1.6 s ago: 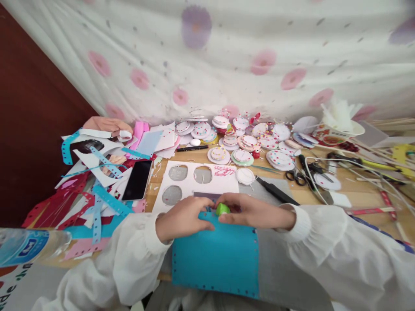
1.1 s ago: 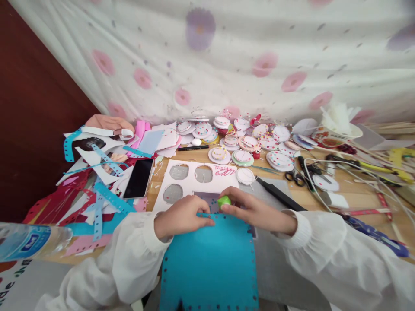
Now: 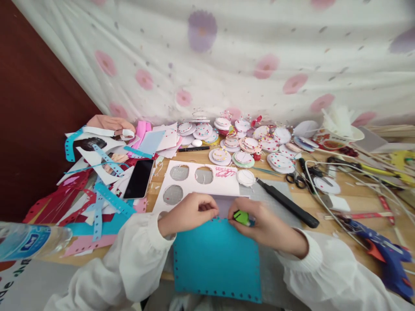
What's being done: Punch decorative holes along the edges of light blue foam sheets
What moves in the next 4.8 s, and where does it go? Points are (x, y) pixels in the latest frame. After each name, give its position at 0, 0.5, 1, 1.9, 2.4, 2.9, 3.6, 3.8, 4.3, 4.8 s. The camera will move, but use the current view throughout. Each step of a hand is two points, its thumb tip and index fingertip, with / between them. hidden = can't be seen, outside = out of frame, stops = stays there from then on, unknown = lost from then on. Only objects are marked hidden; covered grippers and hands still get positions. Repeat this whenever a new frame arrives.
turquoise foam sheet: (217, 258) (218, 258) (216, 259) (219, 259) (132, 178) (124, 140) (130, 148) stops
small green hole punch: (241, 218) (240, 219) (241, 219) (249, 220) (266, 205) (261, 203) (262, 207) (262, 205) (248, 195) (243, 203)
light blue foam sheet: (151, 143) (151, 143) (151, 143) (151, 143) (151, 143) (151, 143) (151, 133) (128, 109) (164, 193) (203, 190)
shallow white box: (224, 207) (224, 207) (224, 207) (224, 207) (224, 207) (224, 207) (229, 211) (227, 204) (212, 190) (228, 196)
short turquoise foam strip: (138, 153) (138, 153) (138, 153) (138, 153) hidden hidden hidden (89, 122) (138, 172) (178, 214)
left hand: (219, 212)/(219, 216) (216, 217)/(218, 223) (217, 215)/(216, 220) (220, 225)/(217, 224) (101, 179)/(105, 174) (101, 135)/(92, 130) (138, 131)/(139, 130) (103, 119)/(101, 111) (134, 211)/(129, 206) (176, 181)/(172, 180)
right hand: (234, 221)/(231, 222) (233, 222)/(229, 222) (234, 223)/(230, 223) (238, 223)/(238, 225) (259, 199)/(259, 201) (254, 199)/(254, 202) (249, 198)/(251, 192) (252, 192)/(252, 190) (242, 192)/(241, 190) (231, 212)/(231, 195)

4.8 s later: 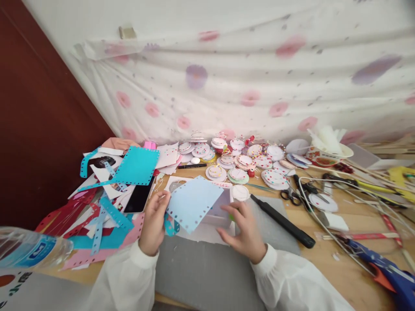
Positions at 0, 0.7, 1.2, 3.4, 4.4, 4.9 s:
small green hole punch: (232, 217) hidden hidden (229, 205) (214, 198) (216, 199)
light blue foam sheet: (194, 203) (234, 214) (231, 231) hidden (208, 234) (208, 236)
shallow white box: (218, 210) (218, 210) (197, 201) hidden (232, 229) (232, 229)
short turquoise foam strip: (171, 225) (108, 97) (144, 153) stops
left hand: (171, 194)/(168, 194) (117, 116)/(115, 114) (193, 188)/(194, 183) unknown
right hand: (220, 226)/(221, 209) (251, 219)/(248, 225) (250, 224)/(247, 226) (225, 207)/(228, 210) (213, 197)/(219, 202) (214, 200)/(217, 202)

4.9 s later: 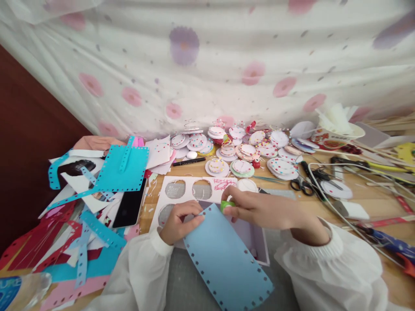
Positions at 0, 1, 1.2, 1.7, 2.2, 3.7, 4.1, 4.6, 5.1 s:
small green hole punch: (227, 206) (221, 218) (223, 219) (223, 215) (221, 215) (220, 216) (220, 218) (221, 214) (222, 215)
light blue foam sheet: (224, 259) (222, 266) (224, 267) (227, 264) (225, 264) (227, 264) (227, 267) (228, 269) (229, 278)
left hand: (205, 217)/(205, 223) (204, 223)/(203, 231) (205, 225)/(204, 235) (206, 221)/(208, 229) (205, 221)/(208, 230) (223, 237)/(215, 216) (228, 232)/(209, 230) (227, 236)/(212, 230) (215, 238)/(196, 243)
right hand: (226, 209)/(229, 209) (218, 234)/(215, 222) (219, 234)/(216, 224) (218, 228)/(215, 218) (219, 228)/(216, 219) (219, 223)/(215, 217) (222, 225)/(213, 221) (221, 221)/(217, 218) (218, 227)/(215, 222)

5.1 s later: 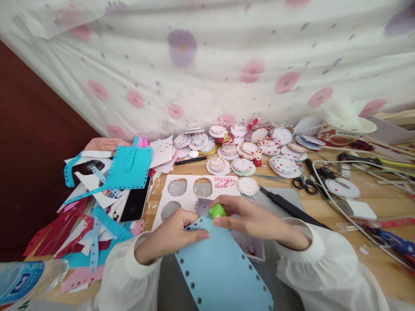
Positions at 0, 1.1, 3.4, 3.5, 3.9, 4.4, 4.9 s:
small green hole punch: (217, 212) (213, 213) (219, 226) (219, 226) (218, 223) (217, 219) (216, 224)
light blue foam sheet: (222, 270) (209, 263) (230, 257) (230, 256) (225, 259) (220, 262) (221, 266)
left hand: (211, 233)/(193, 237) (199, 230)/(186, 243) unknown
right hand: (213, 223)/(211, 218) (212, 213)/(213, 220) (215, 238)/(218, 234) (215, 238)/(219, 234) unknown

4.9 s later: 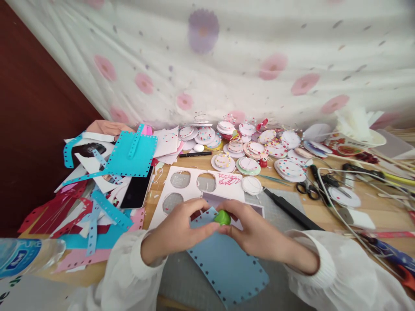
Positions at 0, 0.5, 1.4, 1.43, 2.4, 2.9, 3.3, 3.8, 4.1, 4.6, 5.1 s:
small green hole punch: (222, 219) (218, 220) (232, 212) (233, 216) (221, 243) (214, 202) (219, 207) (219, 209) (225, 212) (222, 215) (221, 217)
light blue foam sheet: (226, 260) (221, 262) (216, 250) (215, 248) (235, 292) (227, 260) (236, 250) (240, 247) (244, 249) (244, 240) (240, 246)
left hand: (217, 223)/(213, 218) (227, 238)/(203, 231) (204, 219)/(204, 215) (203, 218)/(203, 214) (226, 241)/(225, 231) (217, 197)/(219, 198) (223, 198)/(223, 203) (226, 202)/(224, 208) (232, 212)/(230, 213) (230, 225)/(227, 218) (227, 228)/(224, 222)
right hand: (220, 225)/(217, 219) (218, 228)/(214, 224) (229, 222)/(223, 215) (230, 227)/(224, 218) (242, 267)/(237, 240) (232, 237)/(230, 229) (233, 216)/(236, 212) (237, 214)/(238, 208) (239, 213)/(240, 207) (239, 211)/(233, 209) (235, 213)/(229, 214)

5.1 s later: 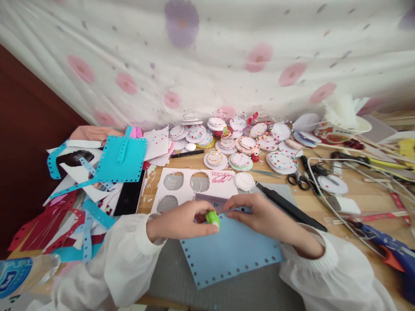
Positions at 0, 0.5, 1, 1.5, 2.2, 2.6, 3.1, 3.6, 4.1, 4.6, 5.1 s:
small green hole punch: (213, 219) (201, 227) (205, 225) (209, 225) (213, 221) (215, 221) (210, 219) (219, 219) (234, 223) (231, 194) (222, 207)
light blue foam sheet: (231, 247) (213, 261) (217, 259) (219, 263) (221, 255) (223, 255) (216, 262) (225, 268) (217, 257) (203, 249) (206, 244)
left hand: (219, 230)/(217, 223) (209, 239)/(207, 229) (213, 235)/(208, 226) (212, 234)/(209, 227) (212, 229)/(210, 222) (213, 229)/(211, 221) (219, 234)/(222, 223) (198, 243)/(206, 215) (210, 211)/(211, 204) (206, 208)/(206, 212) (205, 208)/(211, 210)
right hand: (227, 214)/(221, 215) (213, 223)/(211, 225) (217, 219)/(214, 222) (214, 250)/(206, 210) (214, 240)/(203, 208) (215, 236)/(209, 214) (215, 248)/(200, 204) (220, 227)/(215, 214) (231, 235)/(230, 224) (226, 199)/(229, 201) (217, 218)/(218, 209)

